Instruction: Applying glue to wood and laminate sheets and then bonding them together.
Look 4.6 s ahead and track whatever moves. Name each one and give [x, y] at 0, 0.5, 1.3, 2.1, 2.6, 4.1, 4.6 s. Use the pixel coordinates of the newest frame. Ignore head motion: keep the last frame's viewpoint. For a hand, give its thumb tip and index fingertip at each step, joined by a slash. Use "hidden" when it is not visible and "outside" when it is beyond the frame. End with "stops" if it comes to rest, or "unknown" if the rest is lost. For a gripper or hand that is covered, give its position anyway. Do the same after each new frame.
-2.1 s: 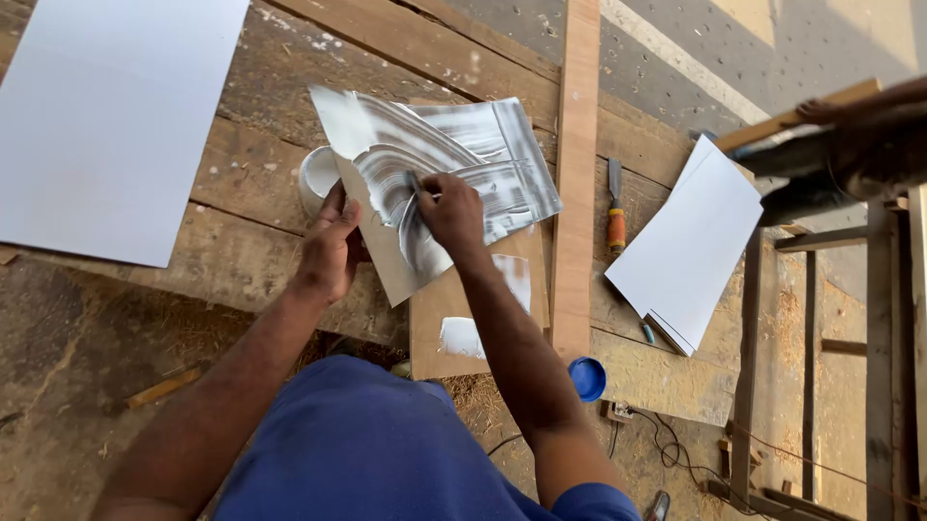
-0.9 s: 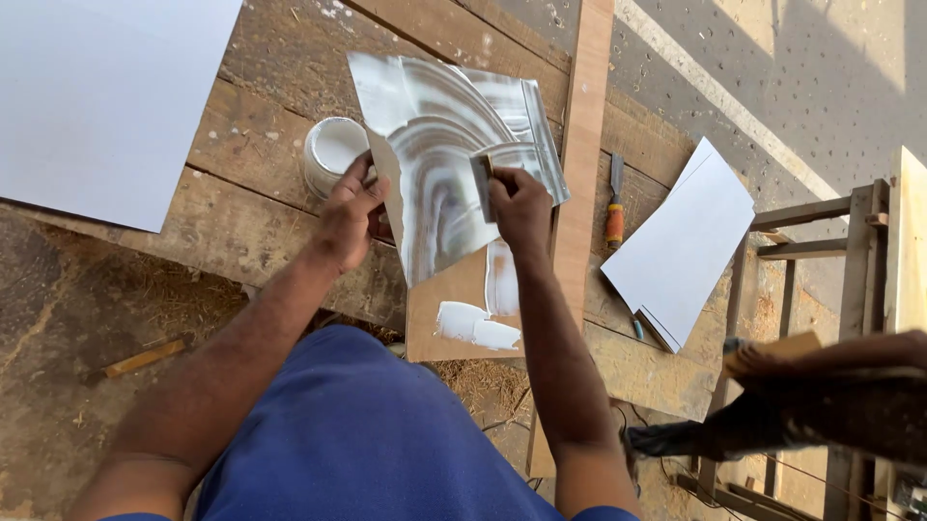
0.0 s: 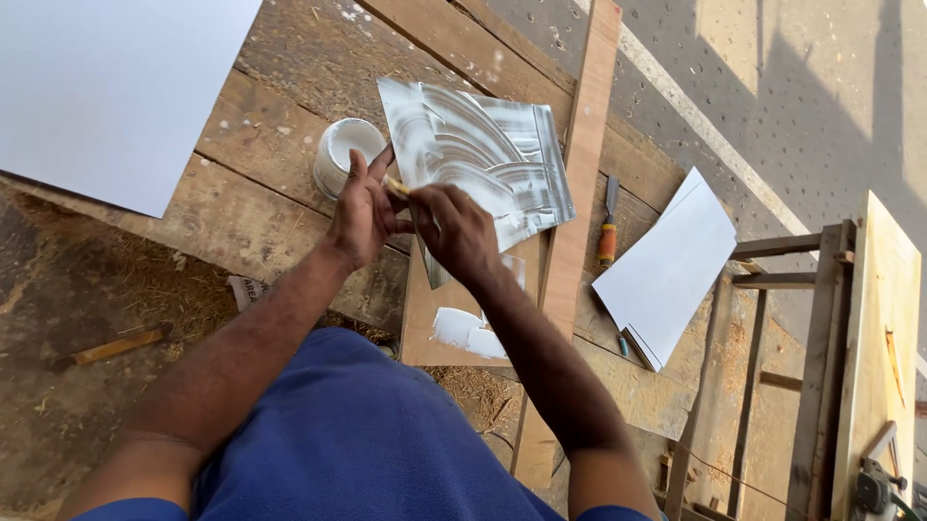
glue-coated dark laminate sheet: [471, 159] [486, 165] [509, 173] [514, 173] [497, 176] [499, 179] [506, 165]
small flat glue spreader: [397, 188] [447, 279] [523, 207] [452, 153] [507, 311] [483, 362] [546, 244]
left hand: [347, 151]/[397, 147] [366, 145]/[412, 136] [440, 192]/[436, 147] [429, 211]/[425, 163] [433, 187]/[409, 143] [432, 177]/[411, 133] [424, 165]/[423, 162]
right hand: [416, 206]/[417, 196] [455, 291]/[454, 281] [520, 215]/[523, 213] [463, 145]/[459, 139] [515, 316]/[519, 308] [483, 378]/[481, 362] [551, 254]/[559, 243]

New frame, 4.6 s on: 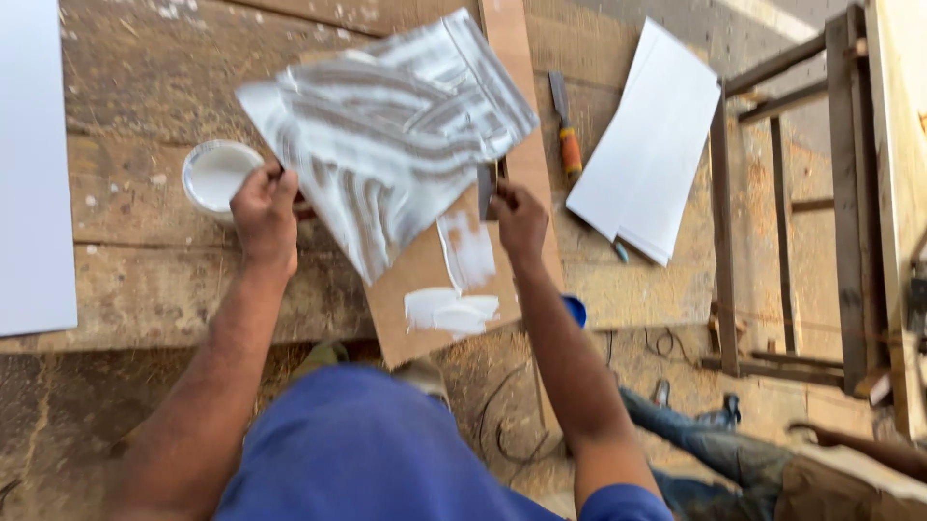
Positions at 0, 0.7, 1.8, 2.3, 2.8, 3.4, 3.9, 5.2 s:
glue-coated dark laminate sheet: [391, 130] [410, 103] [413, 118] [417, 157] [384, 96] [402, 91] [329, 59] hidden
small flat glue spreader: [487, 191] [470, 61] [327, 119] [343, 102] [534, 283] [544, 329] [555, 318] [520, 284]
left hand: [292, 172]/[296, 165] [311, 164]/[310, 142] [329, 182]/[312, 153] [331, 186]/[314, 163] [254, 87]/[264, 93] [352, 109]/[355, 82] [274, 44]/[286, 32] [128, 263]/[84, 278]
right hand: [495, 200]/[501, 185] [474, 82]/[481, 75] [334, 123]/[335, 112] [357, 113]/[357, 83] [543, 292]/[542, 280] [556, 340]/[554, 322] [564, 329]/[561, 308] [523, 296]/[528, 286]

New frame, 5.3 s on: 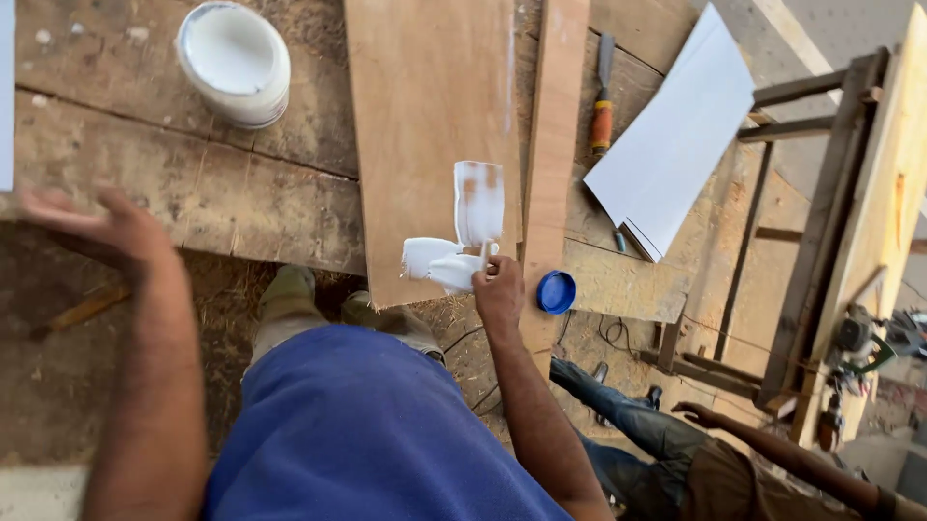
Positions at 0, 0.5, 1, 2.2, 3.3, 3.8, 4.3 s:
small flat glue spreader: [485, 259] [399, 128] outside outside [449, 173] [447, 262] hidden
left hand: [102, 178]/[19, 190] [97, 172]/[45, 221] [111, 159]/[56, 209] [109, 141]/[58, 197] [130, 155]/[85, 213] [142, 159]/[103, 222] [146, 173]/[117, 226]
right hand: [481, 271]/[491, 261] [415, 135]/[412, 123] outside outside [451, 172]/[445, 172] [467, 257]/[460, 260] [354, 253]/[361, 245]

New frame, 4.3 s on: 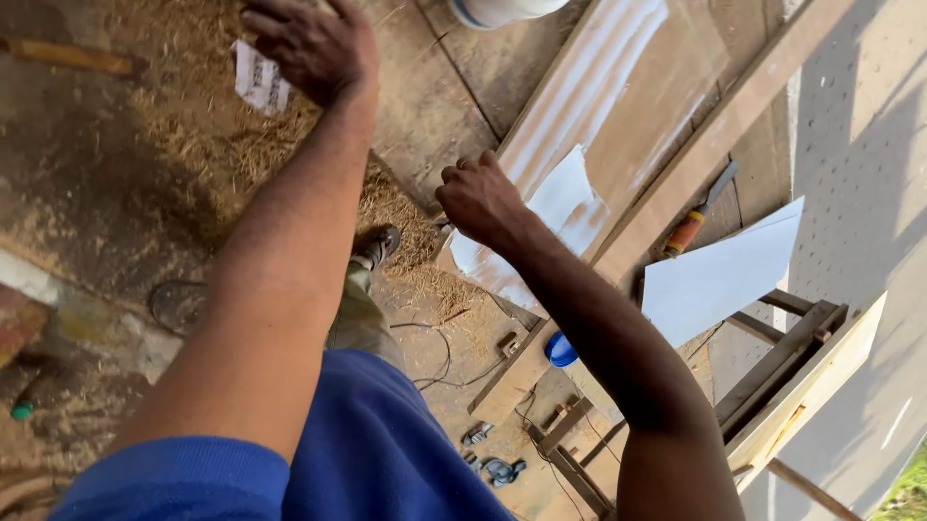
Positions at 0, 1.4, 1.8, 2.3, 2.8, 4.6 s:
small flat glue spreader: hidden [589, 213] [543, 221] [642, 138] [642, 67] hidden
right hand: [440, 210]/[450, 208] [589, 221]/[589, 214] [558, 235]/[552, 233] [657, 152]/[655, 145] [659, 84]/[654, 79] unknown

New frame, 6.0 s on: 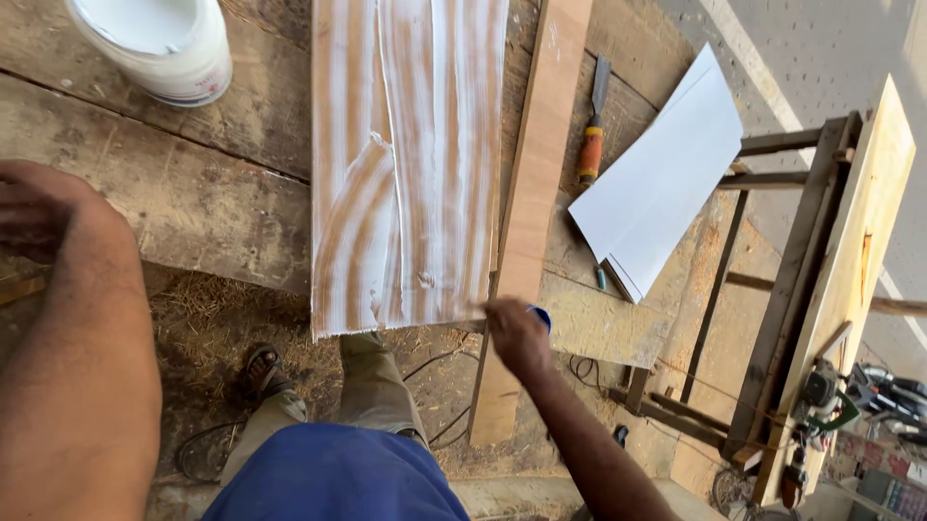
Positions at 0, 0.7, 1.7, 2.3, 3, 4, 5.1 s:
small flat glue spreader: [479, 307] outside outside outside [448, 8] outside [505, 67]
left hand: outside outside outside outside outside outside [13, 184]/[21, 233]
right hand: [487, 301]/[487, 301] outside outside outside [461, 6]/outside outside [529, 70]/[518, 57]

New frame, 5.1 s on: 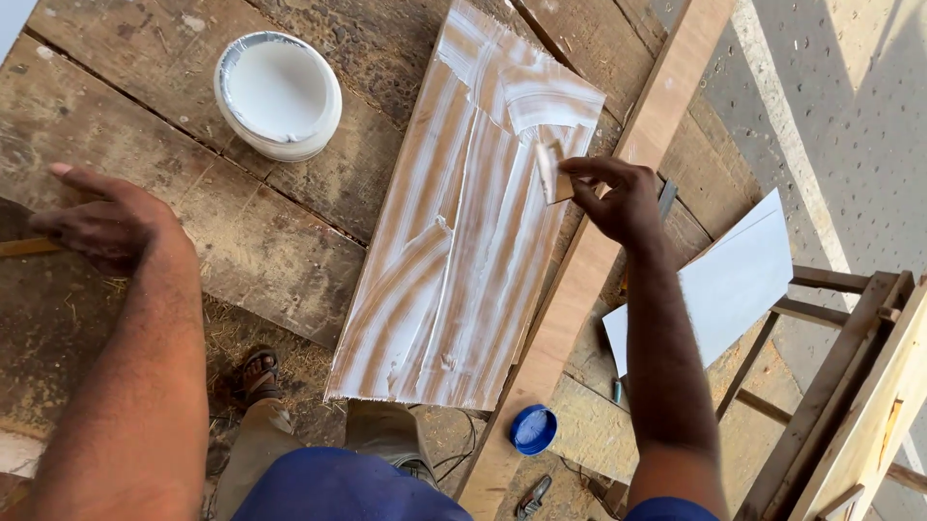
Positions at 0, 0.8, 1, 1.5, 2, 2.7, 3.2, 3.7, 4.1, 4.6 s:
small flat glue spreader: [553, 171] [299, 54] [282, 66] [372, 91] [565, 31] [464, 228] [399, 326] [298, 31] [286, 85] [456, 41]
left hand: [56, 170]/[48, 212] [57, 158]/[53, 206] [60, 154]/[44, 202] [63, 151]/[33, 194] [62, 152]/[24, 203] [66, 152]/[26, 197] [64, 141]/[28, 186] [46, 159]/[27, 202] [45, 156]/[22, 202] [61, 163]/[28, 212]
right hand: [575, 179]/[568, 165] [341, 71]/[342, 58] [307, 81]/[301, 72] [382, 114]/[376, 108] [581, 40]/[577, 31] [485, 244]/[475, 234] [406, 343]/[408, 330] [313, 79]/[317, 65] [309, 111]/[292, 95] [481, 66]/[472, 53]

